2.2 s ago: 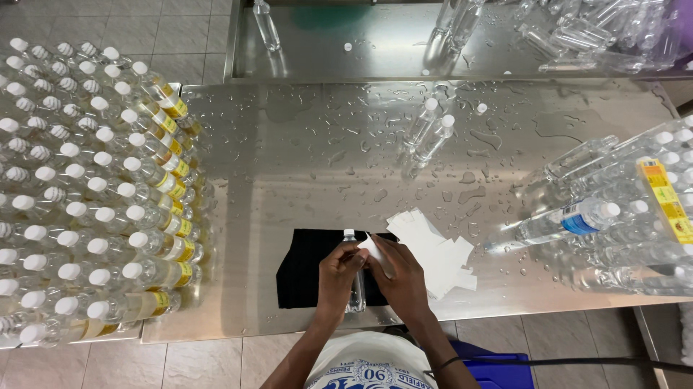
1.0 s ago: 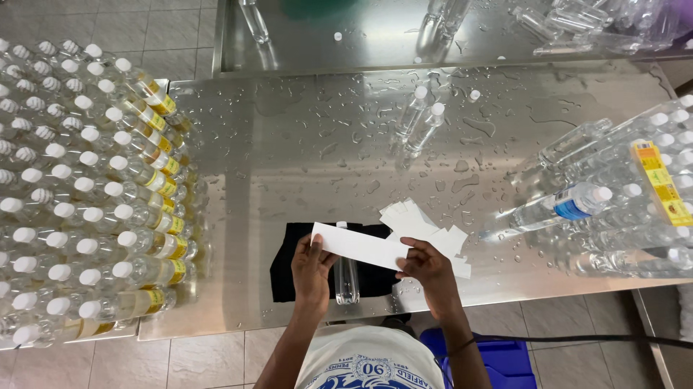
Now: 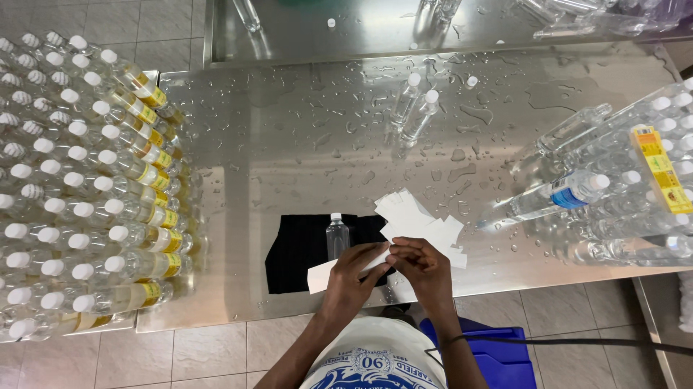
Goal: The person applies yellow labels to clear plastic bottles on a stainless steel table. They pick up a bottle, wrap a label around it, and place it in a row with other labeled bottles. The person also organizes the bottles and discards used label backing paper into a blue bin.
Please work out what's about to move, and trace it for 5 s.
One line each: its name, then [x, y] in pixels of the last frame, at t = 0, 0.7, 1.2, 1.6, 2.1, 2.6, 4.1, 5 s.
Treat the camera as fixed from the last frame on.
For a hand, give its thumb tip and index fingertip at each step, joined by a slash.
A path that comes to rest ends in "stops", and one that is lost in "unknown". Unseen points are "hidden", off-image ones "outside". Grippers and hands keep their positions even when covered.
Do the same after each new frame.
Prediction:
yellow bottle label: [346, 269] [374, 283] [384, 257] [379, 256] [385, 278] [384, 264] [419, 257] [515, 230]
white label backing strip: [346, 269] [374, 284] [384, 257] [379, 256] [395, 268] [391, 249] [391, 252] [391, 226]
left hand: [386, 273]/[388, 252] [377, 258]/[376, 249] [376, 257]/[376, 250] [374, 256]/[377, 254] [374, 258]/[380, 253] [383, 258]/[383, 252] [393, 255]/[395, 244] [364, 215]/[364, 213]
right hand: [389, 265]/[396, 247] [394, 261]/[397, 247] [380, 265]/[387, 242] [378, 267]/[377, 243] [385, 260]/[382, 246] [406, 255]/[403, 251] [399, 259]/[396, 253] [555, 247]/[553, 247]

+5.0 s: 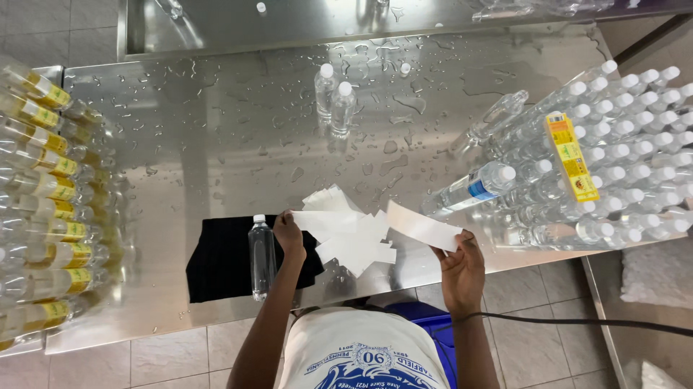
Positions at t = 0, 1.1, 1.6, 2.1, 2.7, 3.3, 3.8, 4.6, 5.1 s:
clear plastic bottle with white cap: [261, 258] [261, 258] [261, 258] [261, 258] [261, 258] [261, 258] [261, 258] [234, 239] [160, 267]
yellow bottle label: [424, 227] [274, 258] [259, 271] [259, 276] [259, 279] [261, 280] [263, 279] [252, 264] [190, 284]
white label backing strip: [325, 223] [343, 230] stops
left hand: [289, 215]/[293, 212] [278, 272]/[281, 274] [248, 280]/[256, 280] [251, 287]/[256, 291] [253, 289]/[257, 294] [253, 288]/[257, 295] [256, 289]/[257, 292] [236, 277]/[223, 262] [133, 286]/[148, 235]
right hand: [460, 243]/[459, 242] [281, 294]/[276, 276] [277, 285]/[278, 282] [268, 283]/[278, 284] [269, 287]/[279, 289] [272, 287]/[284, 287] [273, 287]/[282, 288] [243, 289]/[279, 261] [207, 315]/[244, 256]

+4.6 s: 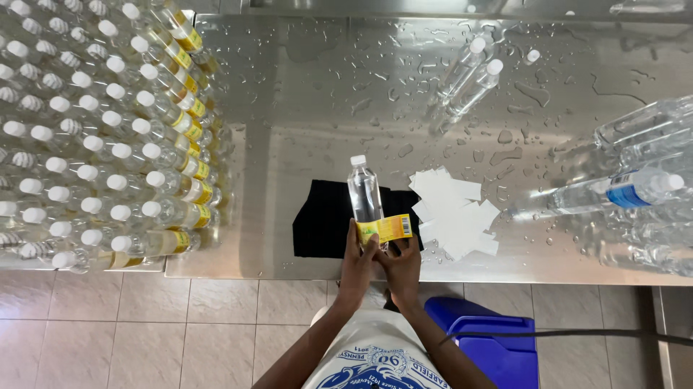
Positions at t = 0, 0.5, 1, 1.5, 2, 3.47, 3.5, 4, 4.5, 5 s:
clear plastic bottle with white cap: [367, 203] [318, 216] [304, 232] [210, 250] [198, 240] [211, 218] [212, 215] [244, 166] [257, 133] [268, 87]
yellow bottle label: [381, 230] [344, 238] [323, 256] [229, 250] [222, 239] hidden hidden hidden hidden hidden
bunch of yellow-labeled bottles: hidden hidden hidden hidden hidden [187, 199] [189, 197] [217, 160] [225, 121] [234, 79]
left hand: [381, 239]/[352, 223] [316, 229]/[312, 184] [312, 240]/[316, 215] [230, 245]/[195, 242] [219, 240]/[180, 244] [198, 247]/[154, 244] [198, 246]/[155, 243] [226, 197]/[183, 192] [240, 150]/[193, 141] [249, 107]/[205, 108]
right hand: [368, 252]/[397, 233] [348, 270]/[385, 221] [311, 279]/[308, 230] [313, 262]/[308, 239] [353, 247]/[352, 232] [194, 233]/[206, 183] [194, 230]/[209, 181] [224, 187]/[258, 136] [215, 140]/[251, 108] [233, 99]/[257, 70]

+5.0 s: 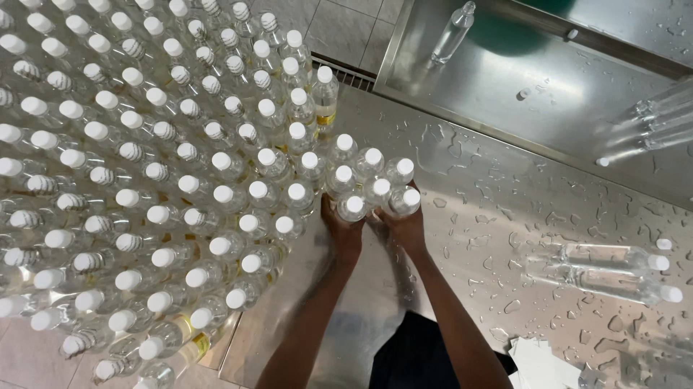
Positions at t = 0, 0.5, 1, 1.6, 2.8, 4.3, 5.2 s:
clear plastic bottle with white cap: [404, 203] [411, 148] [411, 132] stops
bunch of yellow-labeled bottles: [370, 182] [372, 138] [371, 127] [371, 121] [383, 121] stops
bunch of yellow-labeled bottles: [281, 198] [281, 198] [281, 198] [281, 198] [281, 198] [317, 206] [337, 175]
left hand: [372, 213]/[322, 195] [377, 172]/[326, 164] [371, 166]/[327, 154] [378, 159]/[323, 136] [388, 158]/[334, 135] [303, 244]/[279, 232] [282, 282]/[246, 268]
right hand: [367, 210]/[402, 184] [379, 165]/[399, 137] [383, 154]/[398, 119] [444, 84]/[404, 86] [449, 99]/[420, 101] [322, 268]/[342, 221] [351, 232]/[383, 209]

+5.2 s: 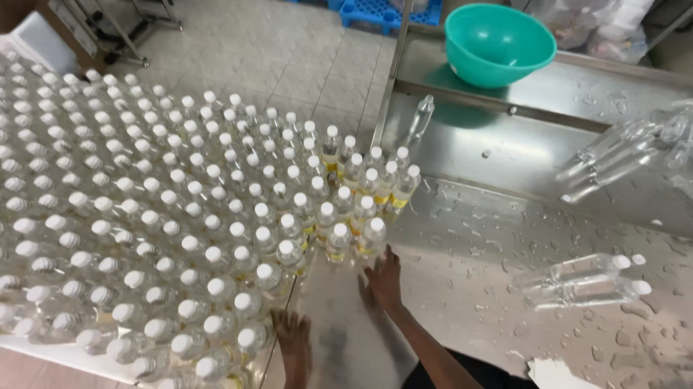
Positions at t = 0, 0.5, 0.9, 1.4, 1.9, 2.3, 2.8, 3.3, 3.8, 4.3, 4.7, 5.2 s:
bunch of yellow-labeled bottles: [348, 225] [350, 230] [351, 220] [352, 226] [358, 216] [361, 220] [363, 219] [365, 216] [372, 221] [370, 216] stops
left hand: [306, 322]/[272, 314] [346, 278]/[321, 263] [352, 242]/[325, 233] [338, 232]/[325, 215] [341, 234]/[341, 227] [341, 234]/[343, 224] [342, 225]/[350, 216] [353, 207]/[361, 196] [372, 179]/[370, 185] [352, 209]/[353, 211] [357, 195]/[357, 195] [366, 261]/[352, 223]
right hand: [364, 272]/[388, 250] [396, 347]/[398, 329] outside [376, 275]/[396, 237] [393, 202]/[382, 195] [394, 205]/[380, 202] [389, 207]/[381, 201] [369, 124]/[368, 122] [335, 118]/[338, 132] [337, 122]/[346, 133] [337, 122]/[341, 135] [377, 125]/[374, 124]

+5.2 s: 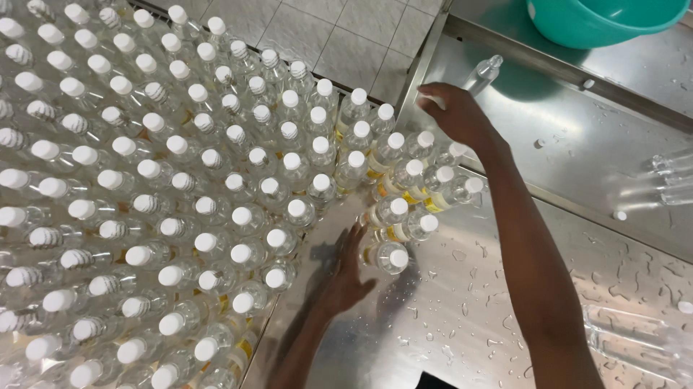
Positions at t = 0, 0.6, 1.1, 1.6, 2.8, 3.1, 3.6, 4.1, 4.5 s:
bunch of yellow-labeled bottles: [387, 221] [374, 204] [367, 191] [362, 195] stops
bunch of yellow-labeled bottles: [188, 340] [188, 340] [188, 340] [188, 340] [219, 302] [226, 309] [257, 327] [298, 330] [373, 299]
left hand: [376, 281]/[364, 231] [371, 236]/[345, 210] [350, 230]/[327, 215] [340, 336]/[333, 310] outside outside/[169, 388] outside/[169, 378] outside/[224, 376] [372, 367]/[329, 314]
right hand: [422, 105]/[417, 99] [385, 237]/[410, 209] [378, 228]/[403, 202] [417, 369]/[416, 347] outside [246, 350]/[235, 319] [270, 325]/[248, 308] [316, 349]/[289, 330] [420, 313]/[396, 288]

